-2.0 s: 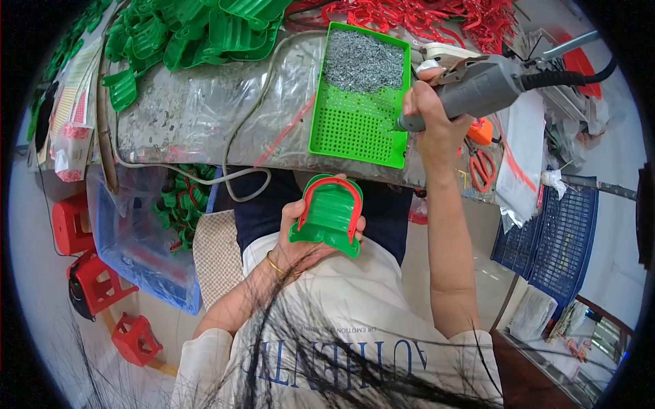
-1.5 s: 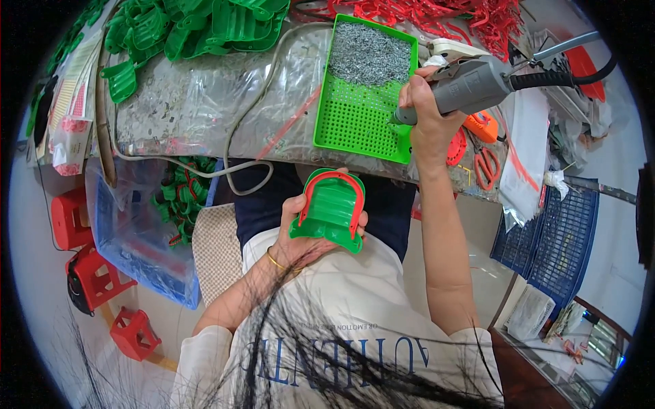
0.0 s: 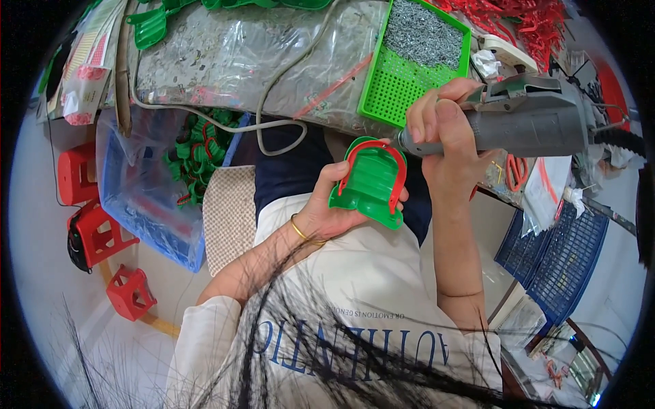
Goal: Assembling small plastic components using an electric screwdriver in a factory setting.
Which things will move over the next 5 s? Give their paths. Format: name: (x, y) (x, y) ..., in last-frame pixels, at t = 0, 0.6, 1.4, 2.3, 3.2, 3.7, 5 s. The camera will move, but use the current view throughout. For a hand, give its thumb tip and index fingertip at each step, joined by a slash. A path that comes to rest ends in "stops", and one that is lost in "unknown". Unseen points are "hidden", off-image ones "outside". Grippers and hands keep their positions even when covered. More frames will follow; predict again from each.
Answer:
grey electric screwdriver: (509, 123) (565, 138) (513, 82) (522, 169) (557, 208) (522, 92) (485, 133)
green plastic shell with red rim: (370, 181) (371, 185) (369, 174) (369, 172) (374, 176) (368, 167) (366, 175)
left hand: (345, 158)/(390, 150) (346, 160)/(393, 165) (346, 156)/(383, 142) (340, 150)/(388, 150) (353, 156)/(393, 162) (339, 144)/(389, 157) (345, 143)/(385, 139)
right hand: (436, 99)/(439, 86) (530, 111)/(527, 82) (474, 58)/(481, 54) (461, 153)/(458, 127) (514, 197)/(515, 167) (481, 69)/(489, 64) (397, 124)/(399, 106)

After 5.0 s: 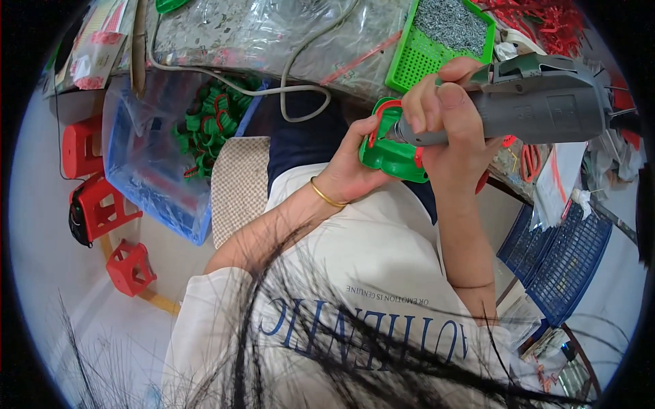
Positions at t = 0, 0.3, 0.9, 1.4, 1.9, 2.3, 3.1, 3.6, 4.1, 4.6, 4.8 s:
grey electric screwdriver: (517, 107) (509, 108) (490, 120) (589, 65) hidden hidden hidden hidden hidden hidden hidden
green plastic shell with red rim: (390, 146) (389, 148) (386, 154) (375, 135) (212, 148) hidden hidden hidden hidden hidden hidden
green plastic jaw shell: (172, 4) (172, 4) (172, 4) (172, 4) (172, 4) (172, 4) (375, 128) (432, 106) (410, 108) (408, 123) (412, 109)
left hand: (372, 112)/(410, 113) (373, 114)/(411, 116) (374, 123)/(406, 128) (349, 107)/(405, 114) (182, 147)/(210, 132) (206, 18)/(176, 3) (326, 169)/(357, 119) (410, 75)/(421, 58) (382, 66)/(430, 82) (383, 89)/(425, 99) (382, 78)/(429, 95)
right hand: (440, 87)/(440, 71) (431, 87)/(435, 73) (411, 104)/(414, 89) (562, 33)/(541, 8) unknown

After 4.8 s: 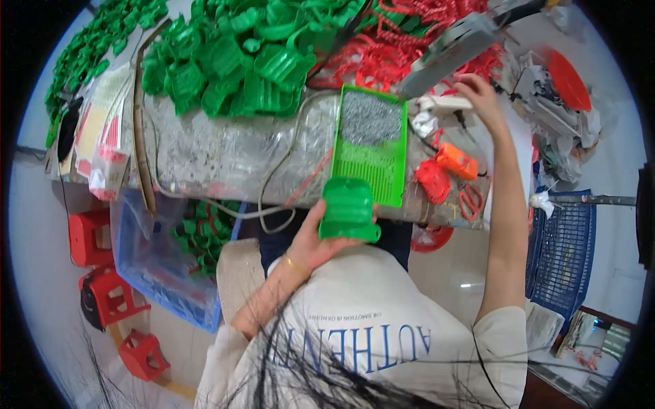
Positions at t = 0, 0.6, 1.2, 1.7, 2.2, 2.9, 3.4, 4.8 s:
grey electric screwdriver: (448, 53) (448, 53) (448, 53) (448, 53) (448, 53) (448, 53) (448, 53) (479, 132)
green plastic jaw shell: (348, 210) (378, 219) (367, 208) (360, 203) (359, 204) (362, 208) (362, 209) (364, 241)
red U-shaped teeth strip: hidden (376, 193) (367, 184) (370, 186) (370, 188) (362, 189) (361, 190) (366, 219)
left hand: (320, 197)/(359, 194) (355, 195)/(385, 197) (356, 206)/(372, 189) (343, 203)/(359, 183) (347, 211)/(349, 176) (356, 222)/(349, 178) (360, 221)/(351, 179) (346, 233)/(382, 231)
right hand: (457, 85)/(455, 80) (392, 194)/(391, 183) (394, 193)/(396, 183) (385, 194)/(382, 188) (382, 196)/(382, 189) (380, 199)/(381, 192) (378, 202)/(382, 194) (437, 138)/(437, 128)

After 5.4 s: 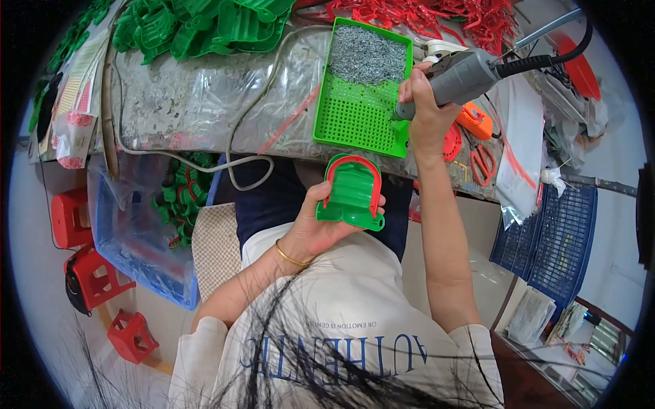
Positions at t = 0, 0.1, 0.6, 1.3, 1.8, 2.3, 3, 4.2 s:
grey electric screwdriver: (453, 84) (453, 85) (455, 87) (468, 116) (460, 122) (506, 127) (460, 92) (473, 163)
red U-shaped teeth strip: (355, 164) (354, 163) (352, 162) (352, 163) (352, 167) (349, 166) (347, 160) (343, 158)
left hand: (328, 179)/(371, 178) (328, 178)/(372, 179) (326, 177)/(370, 180) (326, 176)/(369, 178) (327, 183)/(372, 183) (326, 179)/(367, 181) (319, 175)/(364, 176) (318, 174)/(357, 169)
right hand: (411, 73)/(419, 67) (412, 73)/(419, 67) (415, 73)/(419, 71) (406, 100)/(405, 86) (396, 108)/(396, 99) (452, 109)/(445, 88) (420, 78)/(426, 73) (413, 156)/(406, 138)

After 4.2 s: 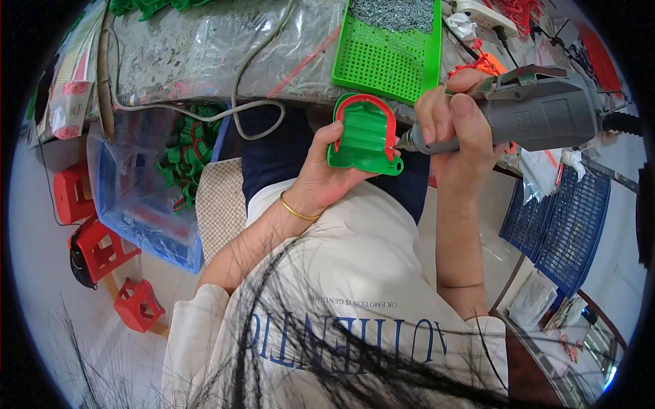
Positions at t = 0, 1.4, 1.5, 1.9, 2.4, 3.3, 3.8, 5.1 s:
grey electric screwdriver: (517, 118) (501, 49) (499, 48) (500, 49) (507, 68) (460, 87) (471, 89) (459, 90)
green plastic jaw shell: (364, 135) (360, 139) (360, 138) (358, 137) (365, 136) (358, 149) stops
red U-shaped teeth strip: (365, 103) (366, 107) (365, 106) (361, 105) (364, 100) (348, 114) (355, 109) (352, 109)
left hand: (337, 117)/(380, 117) (318, 113)/(385, 126) (316, 113)/(384, 126) (317, 109)/(381, 122) (329, 106)/(385, 113) (333, 113)/(377, 114) (339, 112)/(380, 113) (339, 112)/(377, 111)
right hand: (457, 95)/(448, 75) (462, 27)/(467, 24) (460, 28)/(465, 25) (460, 28)/(466, 25) (436, 39)/(427, 24) (358, 87)/(358, 80) (380, 75)/(369, 55) (383, 88)/(368, 64)

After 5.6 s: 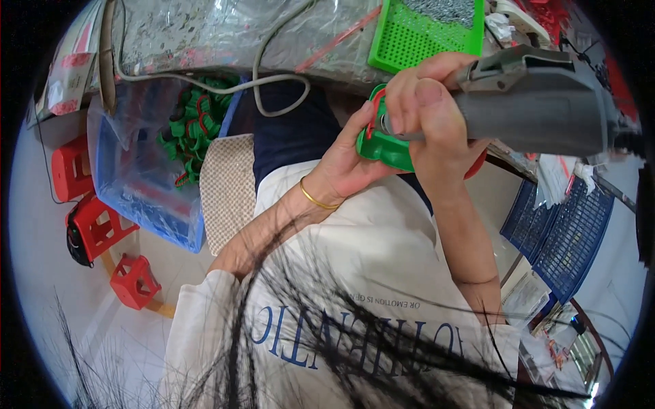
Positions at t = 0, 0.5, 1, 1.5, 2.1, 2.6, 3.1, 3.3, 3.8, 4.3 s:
green plastic jaw shell: (384, 138) (397, 125) (357, 98) (325, 93) hidden hidden hidden hidden hidden hidden
red U-shaped teeth strip: (379, 98) (403, 88) (358, 59) (322, 59) hidden hidden hidden hidden hidden hidden
red U-shaped teeth strip: hidden hidden hidden hidden hidden hidden outside (524, 16) (524, 69) (497, 44)
left hand: (366, 96)/(406, 98) (362, 97)/(420, 103) (306, 75)/(382, 79) (277, 77)/(342, 78) (176, 131)/(193, 123) (196, 67)/(205, 62) outside outside outside (387, 47)/(381, 14)

